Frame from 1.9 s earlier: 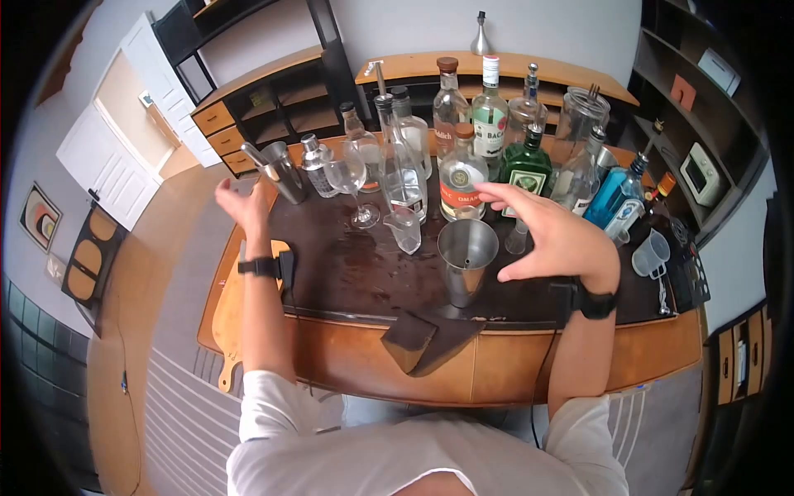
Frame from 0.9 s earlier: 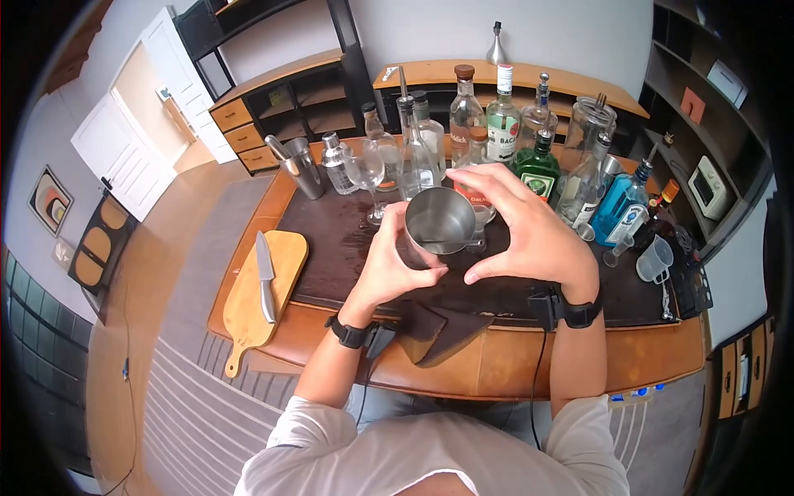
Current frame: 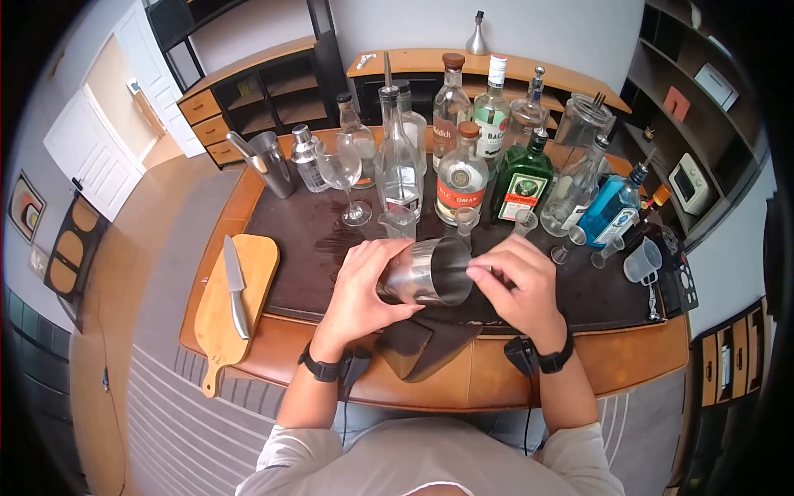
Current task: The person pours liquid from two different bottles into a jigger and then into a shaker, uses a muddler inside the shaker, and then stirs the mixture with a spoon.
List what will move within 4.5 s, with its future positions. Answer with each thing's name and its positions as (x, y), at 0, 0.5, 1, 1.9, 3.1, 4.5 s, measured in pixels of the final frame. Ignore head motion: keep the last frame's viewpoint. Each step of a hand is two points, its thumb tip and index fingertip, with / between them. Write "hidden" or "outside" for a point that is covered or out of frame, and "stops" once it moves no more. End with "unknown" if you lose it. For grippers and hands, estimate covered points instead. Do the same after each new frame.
right hand: (470, 273)/(480, 265) (470, 293)/(482, 279) (473, 291)/(481, 280) (477, 286)/(476, 278) (483, 289)/(485, 282) (481, 286)/(484, 280)

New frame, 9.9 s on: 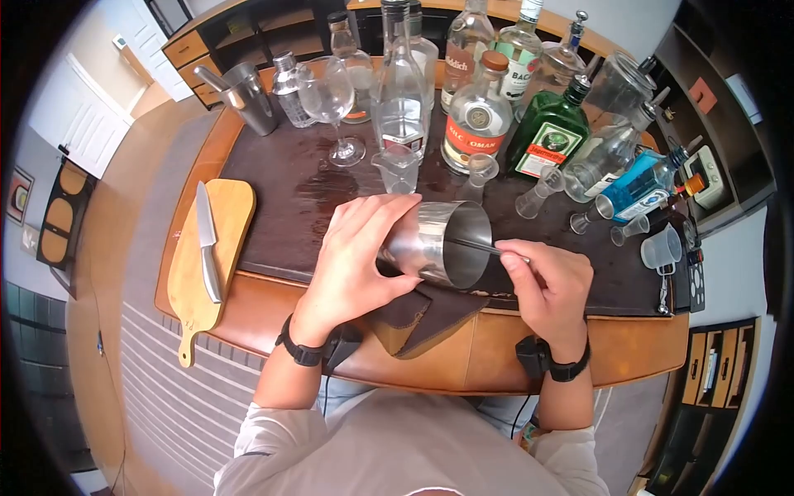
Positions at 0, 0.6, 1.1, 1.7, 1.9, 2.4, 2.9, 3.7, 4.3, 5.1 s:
long metal spoon: (462, 243) (464, 240) (467, 259) (467, 241) (466, 242) (465, 245) (465, 247) (467, 247) (466, 249) (464, 269)
right hand: (504, 254)/(505, 247) (502, 254)/(499, 241) (500, 261)/(498, 253) (508, 249)/(506, 242) (505, 250)/(505, 243) (504, 254)/(502, 246) (503, 254)/(501, 246) (504, 256)/(502, 245) (504, 253)/(503, 246) (492, 288)/(491, 257)

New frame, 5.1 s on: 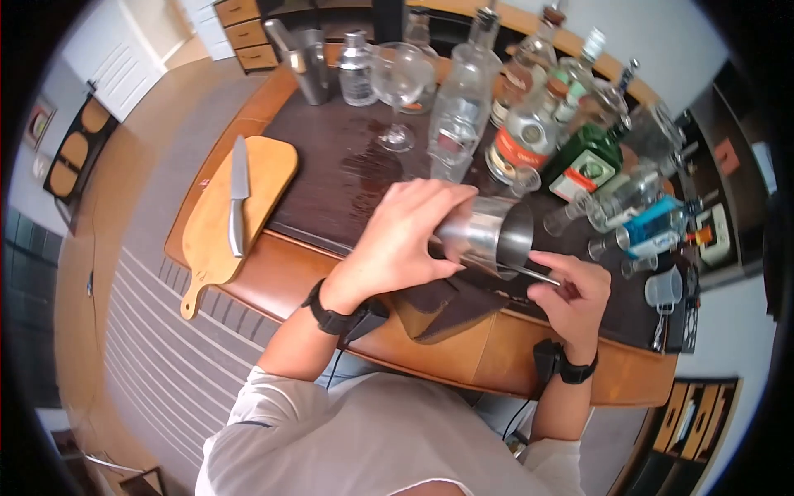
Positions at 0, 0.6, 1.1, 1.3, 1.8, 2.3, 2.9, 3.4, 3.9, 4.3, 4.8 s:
large steel shaker tin: (484, 233) (330, 119) (280, 118) (272, 117) (326, 123) (392, 148) (496, 221) (576, 151) (588, 149) (594, 158) (603, 164)
long metal spoon: (506, 263) (359, 167) (251, 110) (242, 112) (291, 105) (385, 149) (540, 251) (684, 211) (708, 233) (695, 223) (689, 224)
clear stemmed wine glass: (399, 91) (399, 91) (382, 92) (389, 83) (586, 229) (577, 237) (596, 240) stops
left hand: (446, 261)/(474, 191) (359, 174)/(311, 118) (316, 141)/(269, 122) (314, 142)/(271, 130) (366, 164)/(325, 126) (416, 201)/(383, 165) (477, 276)/(489, 185) (531, 188)/(575, 102) (542, 172)/(596, 104) (546, 175)/(608, 115) (554, 177)/(624, 127)
right hand: (527, 285)/(533, 255) (433, 174)/(452, 106) (360, 99)/(422, 31) (361, 102)/(449, 21) (571, 240)/(640, 187) (580, 254)/(652, 204) (550, 269)/(557, 252) (738, 223)/(718, 211) (754, 236)/(739, 227) (719, 207)/(711, 208) (707, 201)/(705, 202)

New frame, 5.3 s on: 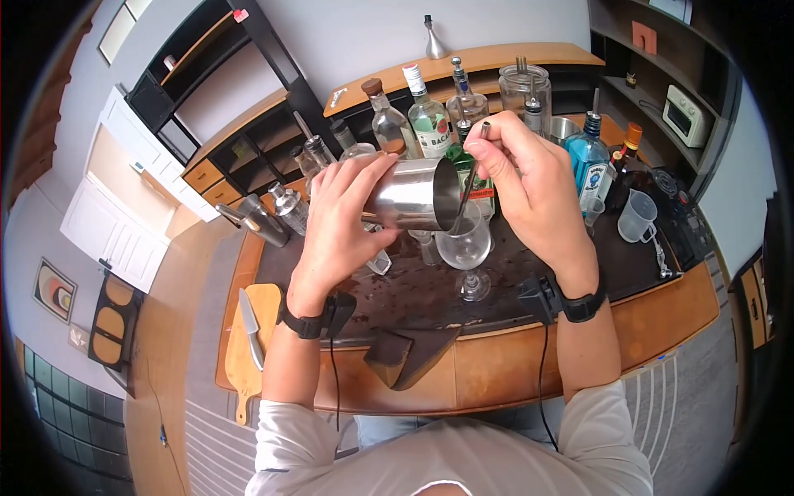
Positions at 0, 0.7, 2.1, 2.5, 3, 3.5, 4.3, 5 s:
large steel shaker tin: (411, 195) (411, 192) (420, 189) stops
long metal spoon: (469, 185) (469, 184) (472, 182) (474, 180) (475, 178) (515, 154) (518, 163) (505, 165)
left hand: (381, 226)/(394, 158) (380, 217)/(401, 155) (385, 207)/(416, 152) (388, 204)/(423, 148) (386, 200)/(423, 144) (384, 203)/(424, 147) (381, 199)/(430, 149) (378, 200)/(429, 148)
right hand: (466, 148)/(480, 144) (468, 145)/(483, 144) (474, 147)/(476, 146) (467, 150)/(484, 148) (471, 148)/(486, 146) (549, 109)/(543, 114) (547, 115)/(544, 125) (522, 124)/(520, 129)

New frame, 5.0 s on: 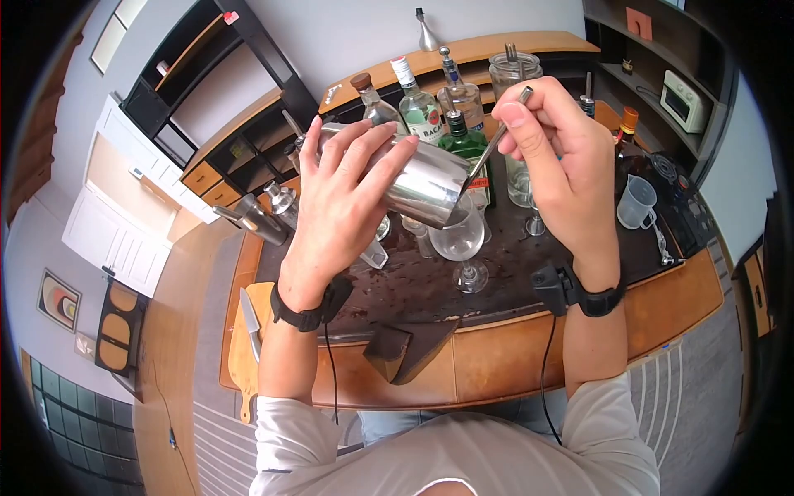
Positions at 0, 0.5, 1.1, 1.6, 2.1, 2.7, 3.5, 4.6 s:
large steel shaker tin: (411, 176) (417, 178) (417, 179) (415, 179) (408, 178) (412, 178) (408, 178) (327, 310)
long metal spoon: (488, 153) (484, 155) (479, 162) (476, 159) (494, 145) (500, 150) (479, 158) (320, 330)
left hand: (366, 194)/(414, 139) (371, 193)/(415, 139) (373, 193)/(415, 139) (375, 192)/(414, 141) (370, 196)/(409, 141) (369, 196)/(412, 137) (368, 199)/(405, 138) (347, 343)/(306, 300)
right hand: (503, 108)/(502, 114) (497, 113)/(497, 125) (491, 117)/(493, 128) (486, 117)/(489, 123) (534, 100)/(522, 105) (527, 105)/(520, 113) (495, 111)/(495, 117) (340, 337)/(309, 319)

